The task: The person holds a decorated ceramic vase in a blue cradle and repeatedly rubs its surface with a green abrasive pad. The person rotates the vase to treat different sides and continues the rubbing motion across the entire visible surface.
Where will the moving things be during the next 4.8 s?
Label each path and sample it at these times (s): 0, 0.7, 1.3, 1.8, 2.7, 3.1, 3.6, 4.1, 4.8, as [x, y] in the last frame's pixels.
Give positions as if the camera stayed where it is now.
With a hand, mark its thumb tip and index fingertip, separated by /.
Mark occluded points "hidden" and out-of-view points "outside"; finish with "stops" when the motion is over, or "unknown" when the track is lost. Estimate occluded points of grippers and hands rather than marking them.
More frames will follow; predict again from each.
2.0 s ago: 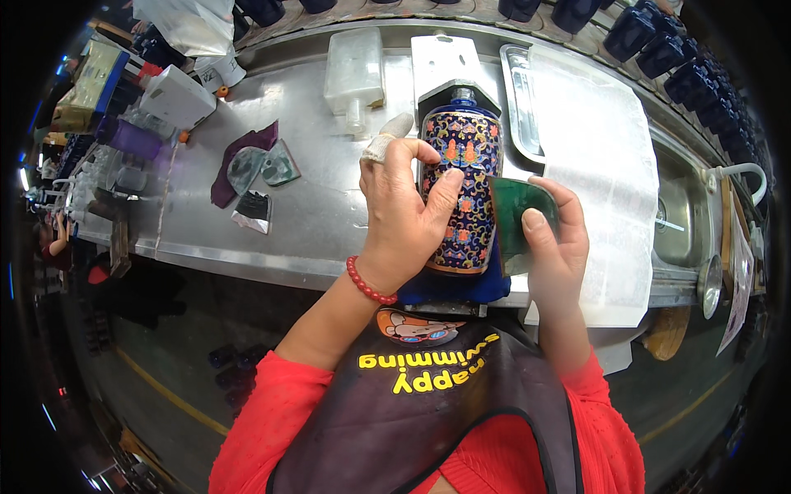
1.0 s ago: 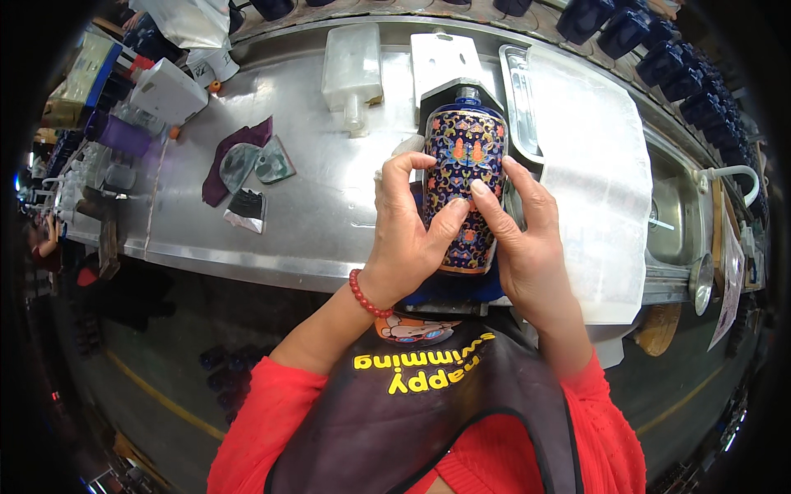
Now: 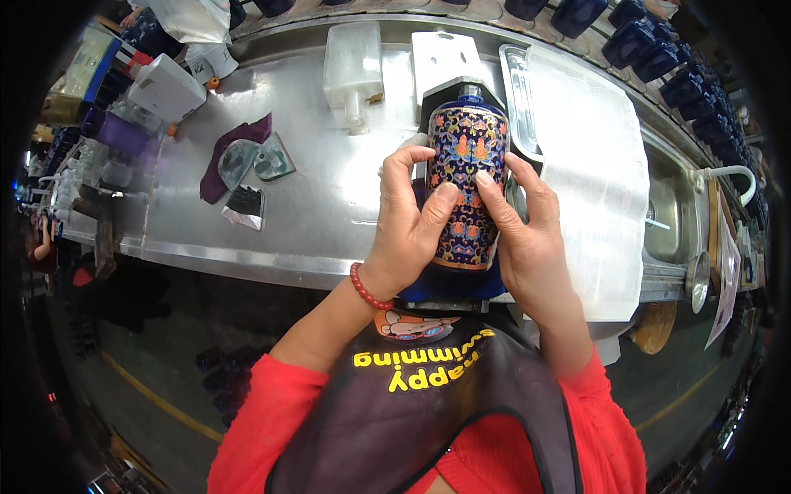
green abrasive pad: [515, 200] [514, 214] [517, 231] [511, 235] [511, 234] [513, 235] [513, 233] [514, 244] [507, 256]
left hand: [452, 191]/[425, 153] [458, 202]/[423, 146] [455, 215]/[421, 148] [460, 225]/[424, 152] [459, 210]/[423, 146] [456, 217]/[421, 147] [464, 239]/[420, 152] [458, 242]/[417, 153] [459, 262]/[418, 155]
right hand: [505, 229]/[476, 179] [507, 244]/[475, 196] [507, 253]/[476, 208] [504, 258]/[472, 217] [503, 254]/[472, 213] [502, 255]/[473, 212] [501, 253]/[473, 211] [505, 263]/[473, 222] [503, 274]/[471, 239]

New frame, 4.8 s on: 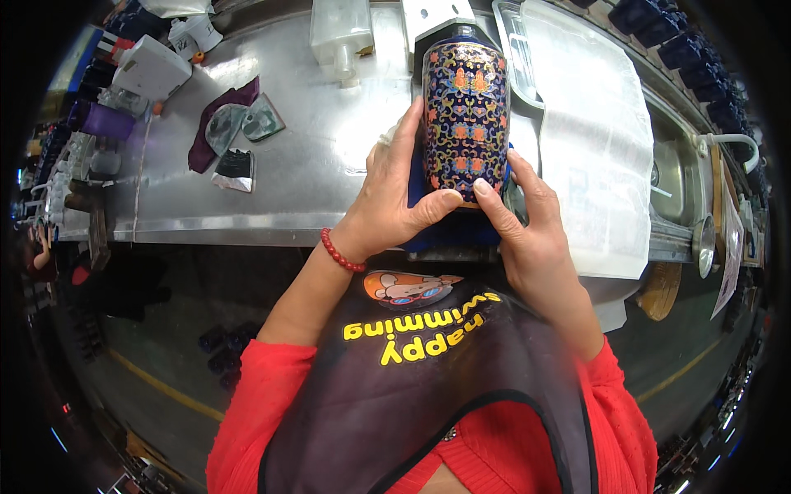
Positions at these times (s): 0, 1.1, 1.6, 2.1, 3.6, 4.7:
green abrasive pad: [514, 200] [515, 192] [514, 190] [515, 181] [521, 151] [520, 145]
left hand: [464, 205]/[413, 99] [465, 172]/[415, 98] [465, 174]/[415, 98] [464, 178]/[414, 99] [485, 215]/[453, 119] [452, 147]/[443, 81]
right hand: [510, 222]/[474, 182] [508, 215]/[473, 169] [508, 215]/[473, 172] [507, 209]/[475, 161] [513, 185]/[484, 127] [523, 164]/[510, 134]

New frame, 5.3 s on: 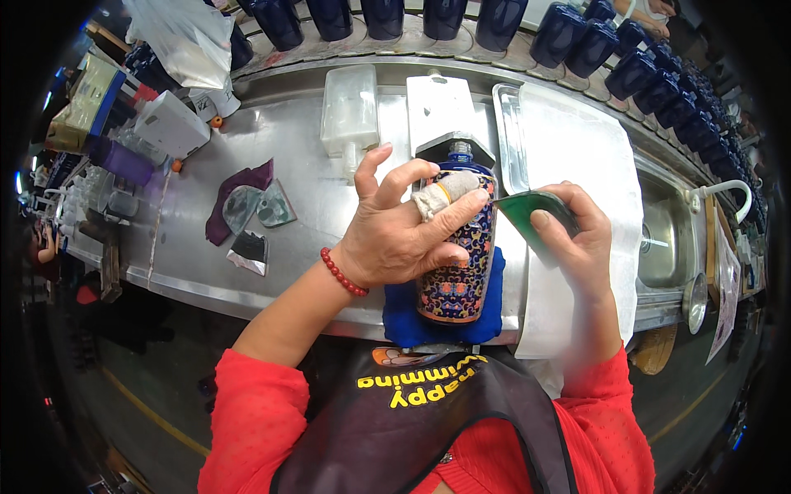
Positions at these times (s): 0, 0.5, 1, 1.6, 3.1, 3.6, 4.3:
green abrasive pad: [531, 217] [531, 221] [511, 197] [515, 197] hidden hidden hidden
left hand: [473, 265]/[477, 200] [468, 234]/[459, 176] [466, 229]/[457, 175] [464, 242]/[463, 189] [458, 246]/[442, 174] [419, 299]/[391, 230] [419, 321]/[398, 274]
right hand: [534, 216]/[533, 201] [533, 219]/[531, 203] [509, 218]/[507, 191] [514, 217]/[485, 179] [517, 222]/[493, 176] [496, 291]/[495, 262] [479, 304]/[480, 283]

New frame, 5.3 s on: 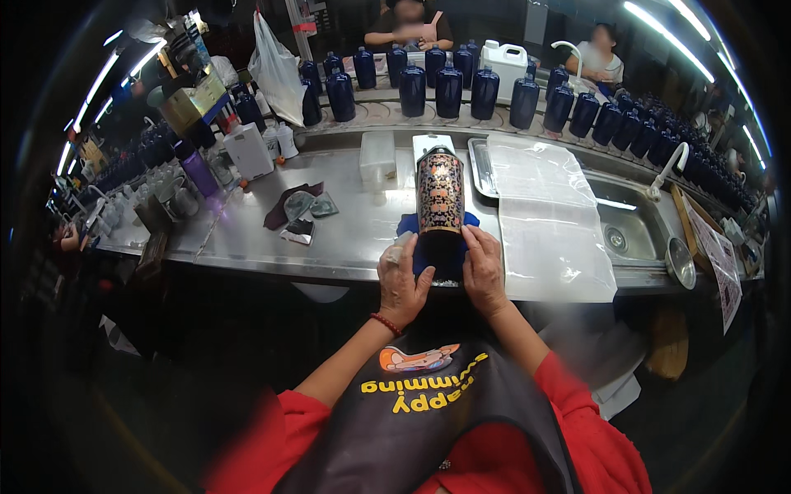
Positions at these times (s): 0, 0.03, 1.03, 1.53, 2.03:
left hand: [432, 267]/[412, 234] [431, 268]/[412, 235] [408, 255]/[406, 235] [412, 273]/[413, 247] [403, 270]/[403, 248]
right hand: [471, 254]/[466, 227] [471, 255]/[465, 227] [476, 267]/[468, 237] [477, 270]/[471, 241] [463, 274]/[461, 240]

